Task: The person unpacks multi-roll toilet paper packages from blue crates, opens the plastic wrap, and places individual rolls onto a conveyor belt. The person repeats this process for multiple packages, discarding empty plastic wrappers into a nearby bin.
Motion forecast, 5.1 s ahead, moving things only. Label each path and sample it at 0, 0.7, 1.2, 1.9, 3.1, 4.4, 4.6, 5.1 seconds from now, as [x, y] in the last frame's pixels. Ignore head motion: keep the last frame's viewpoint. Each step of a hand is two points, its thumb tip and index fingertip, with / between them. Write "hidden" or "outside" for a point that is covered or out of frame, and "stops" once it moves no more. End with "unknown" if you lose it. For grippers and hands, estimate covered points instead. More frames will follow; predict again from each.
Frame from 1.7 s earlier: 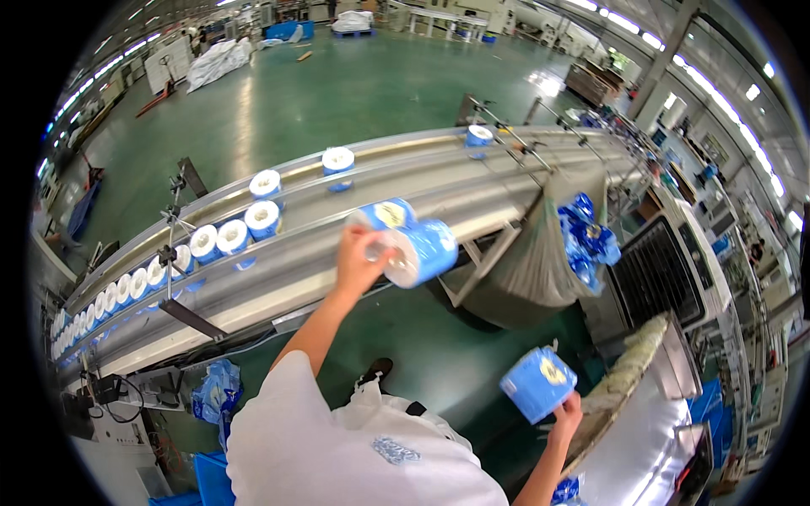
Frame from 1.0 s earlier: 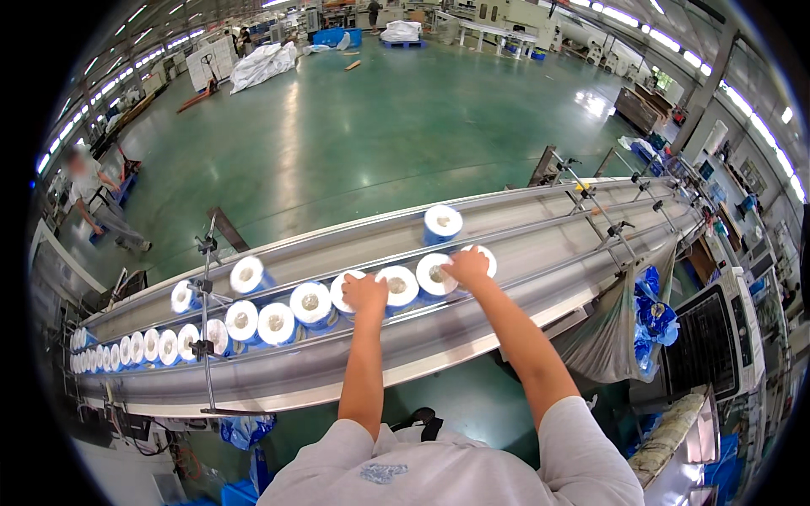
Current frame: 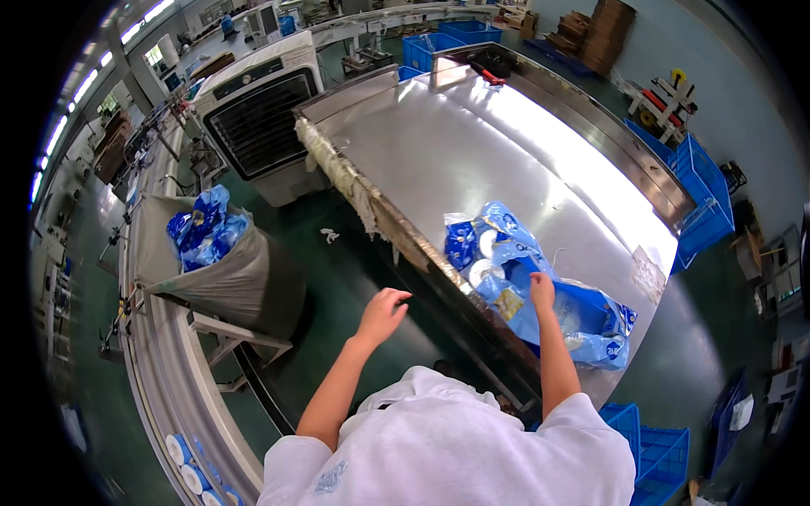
pair of blue-wrapped toilet rolls: hidden hidden [559, 301] [548, 301] [554, 296] outside outside outside
pair of blue-wrapped toilet rolls: hidden hidden hidden [593, 314] [587, 321] [158, 447] [153, 474] [171, 481]
torn blue plastic wrapping: [538, 291] [538, 287] [544, 290] [536, 287] [522, 272] stops
left hand: [401, 308]/[404, 298] [459, 274]/[456, 274] [536, 289]/[547, 283] [545, 308]/[549, 298] [554, 302]/[553, 286] outside outside outside
right hand: [521, 277]/[524, 270] [486, 280]/[490, 261] [592, 324]/[594, 314] [595, 307]/[595, 299] [581, 328]/[580, 313] [166, 416]/[160, 406] [160, 465]/[151, 452] [179, 487]/[171, 471]

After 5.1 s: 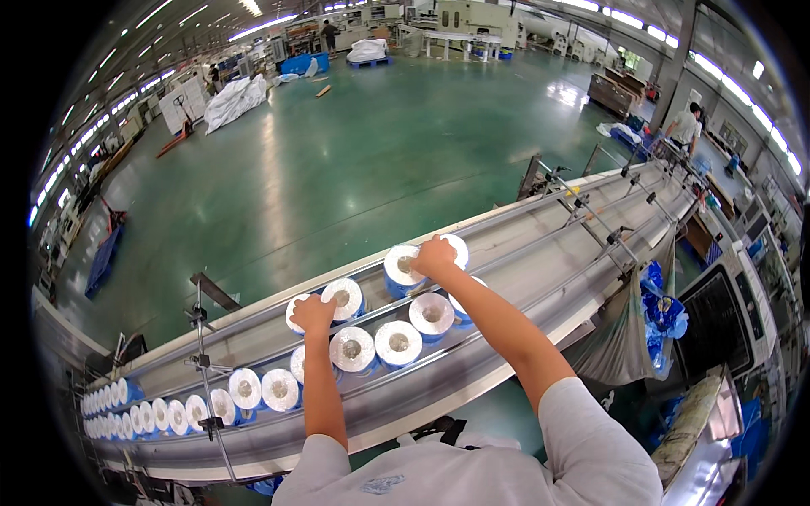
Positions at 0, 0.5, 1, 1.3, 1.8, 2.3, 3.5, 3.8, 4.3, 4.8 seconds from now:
pair of blue-wrapped toilet rolls: [324, 306] [275, 332] hidden hidden hidden hidden hidden hidden hidden hidden
pair of blue-wrapped toilet rolls: [424, 263] [351, 296] hidden hidden hidden hidden hidden hidden hidden hidden
torn blue plastic wrapping: outside outside outside outside outside outside [655, 339] [631, 338] [632, 337] [667, 345]
left hand: [334, 301]/[319, 300] [328, 300]/[317, 285] [571, 398]/[586, 386] [614, 476]/[628, 469] outside outside [603, 365]/[600, 367] [579, 381]/[577, 378] [580, 362]/[578, 357] [619, 356]/[620, 354]
right hand: [408, 263]/[428, 253] [446, 336]/[446, 318] outside outside outside outside [617, 381]/[611, 382] [621, 382]/[612, 397] [619, 391]/[608, 399] [570, 500]/[566, 497]

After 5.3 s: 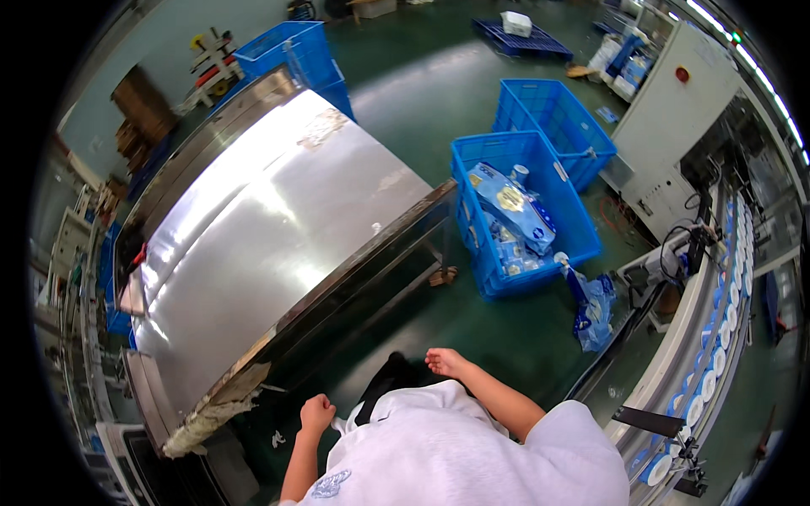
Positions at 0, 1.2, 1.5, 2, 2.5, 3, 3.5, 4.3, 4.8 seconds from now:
blue multi-roll toilet paper package: [511, 206] [506, 210] [503, 216] [517, 179] [514, 113] [325, 116] [337, 230] [328, 223] [340, 219]
left hand: [329, 408]/[325, 408] [414, 232]/[403, 197] [412, 236]/[400, 202] [425, 230]/[413, 202] [449, 226]/[431, 202] [381, 232]/[396, 225] [346, 276]/[350, 270] [342, 265]/[342, 263] [343, 224]/[331, 218]
right hand: [429, 350]/[428, 356] [534, 262]/[541, 266] [534, 263]/[537, 268] [536, 218]/[540, 228] [523, 51]/[533, 65] [394, 57]/[404, 76] [416, 170]/[416, 170] [314, 245]/[300, 246] [373, 181]/[360, 173]

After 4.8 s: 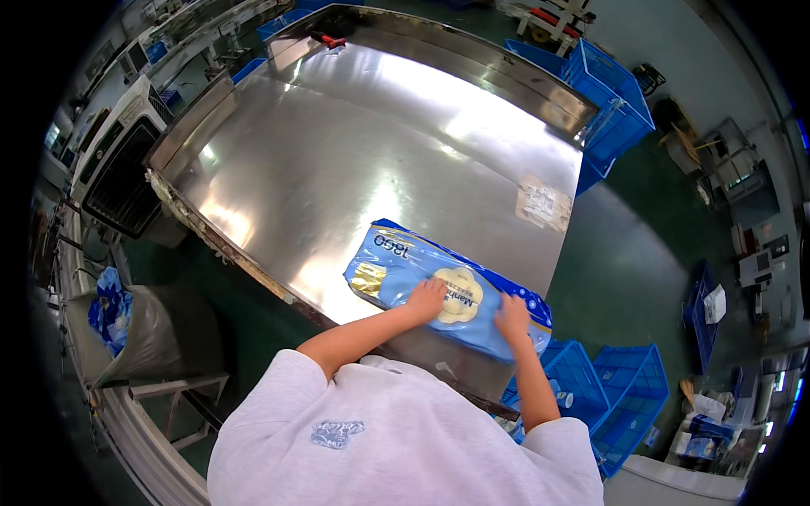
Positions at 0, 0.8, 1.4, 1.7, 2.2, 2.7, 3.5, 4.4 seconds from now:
blue multi-roll toilet paper package: [448, 291] [421, 270] [410, 283] stops
pair of blue-wrapped toilet rolls: hidden [441, 274] [397, 294] [401, 292] [399, 255] [205, 478] outside hidden
pair of blue-wrapped toilet rolls: hidden [481, 282] [438, 292] [439, 292] [474, 270] [261, 334] outside hidden
left hand: [441, 306]/[443, 289] [390, 362]/[372, 358] [390, 305]/[398, 297] [402, 301]/[404, 294] [369, 286]/[375, 268] [220, 482]/[215, 486] outside [194, 461]/[186, 454]
right hand: [501, 316]/[505, 295] [495, 212]/[495, 210] [434, 301]/[431, 278] [431, 317]/[430, 296] [478, 291]/[483, 276] [278, 322]/[272, 312] outside [262, 410]/[257, 405]

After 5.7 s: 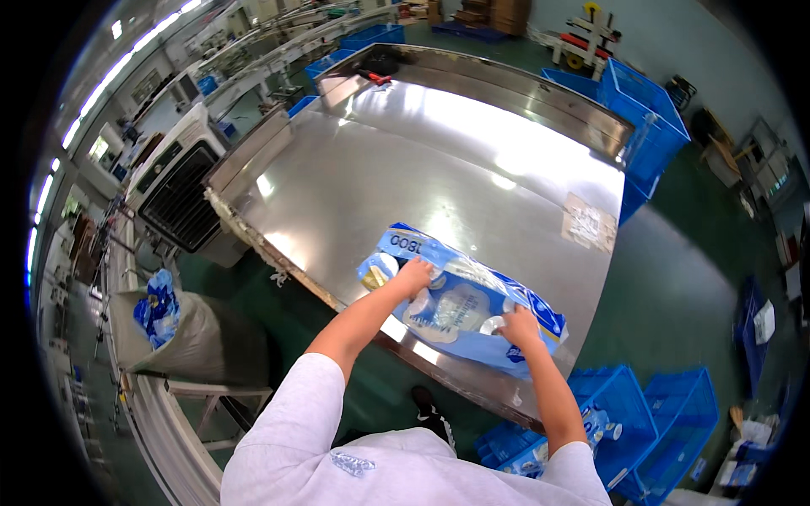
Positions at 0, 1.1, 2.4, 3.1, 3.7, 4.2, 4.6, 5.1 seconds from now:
pair of blue-wrapped toilet rolls: [418, 285] outside hidden hidden hidden hidden hidden hidden
pair of blue-wrapped toilet rolls: [502, 319] outside hidden hidden hidden hidden hidden hidden
single blue-wrapped toilet roll: [383, 267] [383, 267] [383, 267] [383, 267] [376, 274] [315, 290] [179, 468] outside
pair of blue-wrapped toilet rolls: hidden hidden hidden [435, 289] [422, 284] [455, 298] [240, 386] outside
left hand: [410, 296]/[424, 286] outside [246, 408]/[244, 397] [404, 304]/[402, 298] [387, 290]/[382, 278] [304, 302]/[307, 302] [196, 475]/[198, 479] outside
right hand: [499, 332]/[503, 319] outside/[170, 502] [425, 304]/[425, 295] [435, 303]/[442, 272] [428, 288]/[421, 277] [472, 303]/[467, 294] [262, 376]/[255, 368] outside

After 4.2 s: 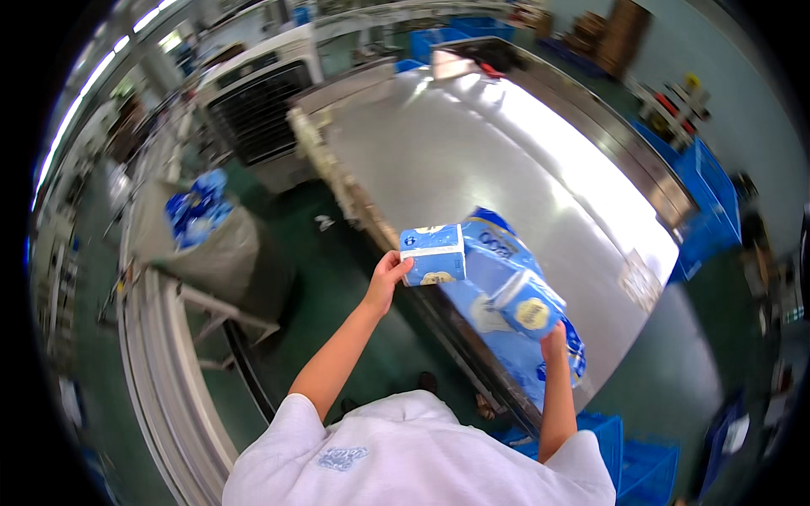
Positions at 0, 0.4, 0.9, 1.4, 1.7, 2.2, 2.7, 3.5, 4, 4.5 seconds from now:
blue multi-roll toilet paper package: [509, 310] [509, 310] [509, 310] [509, 310] [509, 310] [509, 310] [493, 291] [189, 189] [200, 256] [207, 270]
single blue-wrapped toilet roll: [433, 254] [177, 388] outside outside hidden hidden hidden hidden hidden hidden
pair of blue-wrapped toilet rolls: [529, 305] [291, 322] [139, 446] [185, 496] hidden hidden hidden hidden hidden hidden
left hand: [407, 260]/[406, 261] [191, 399]/[190, 404] outside outside [207, 471]/[197, 470] [244, 359]/[237, 348] [346, 321]/[346, 305] [208, 216]/[199, 206] [219, 283]/[223, 284] [244, 293]/[246, 295]
right hand: [542, 315]/[539, 306] [321, 318]/[315, 307] [145, 449]/[138, 435] [185, 467]/[170, 464] [271, 327]/[254, 313] [522, 334]/[525, 313] [506, 312]/[510, 311] [266, 217]/[266, 219] [222, 267]/[224, 271] [223, 282]/[227, 290]

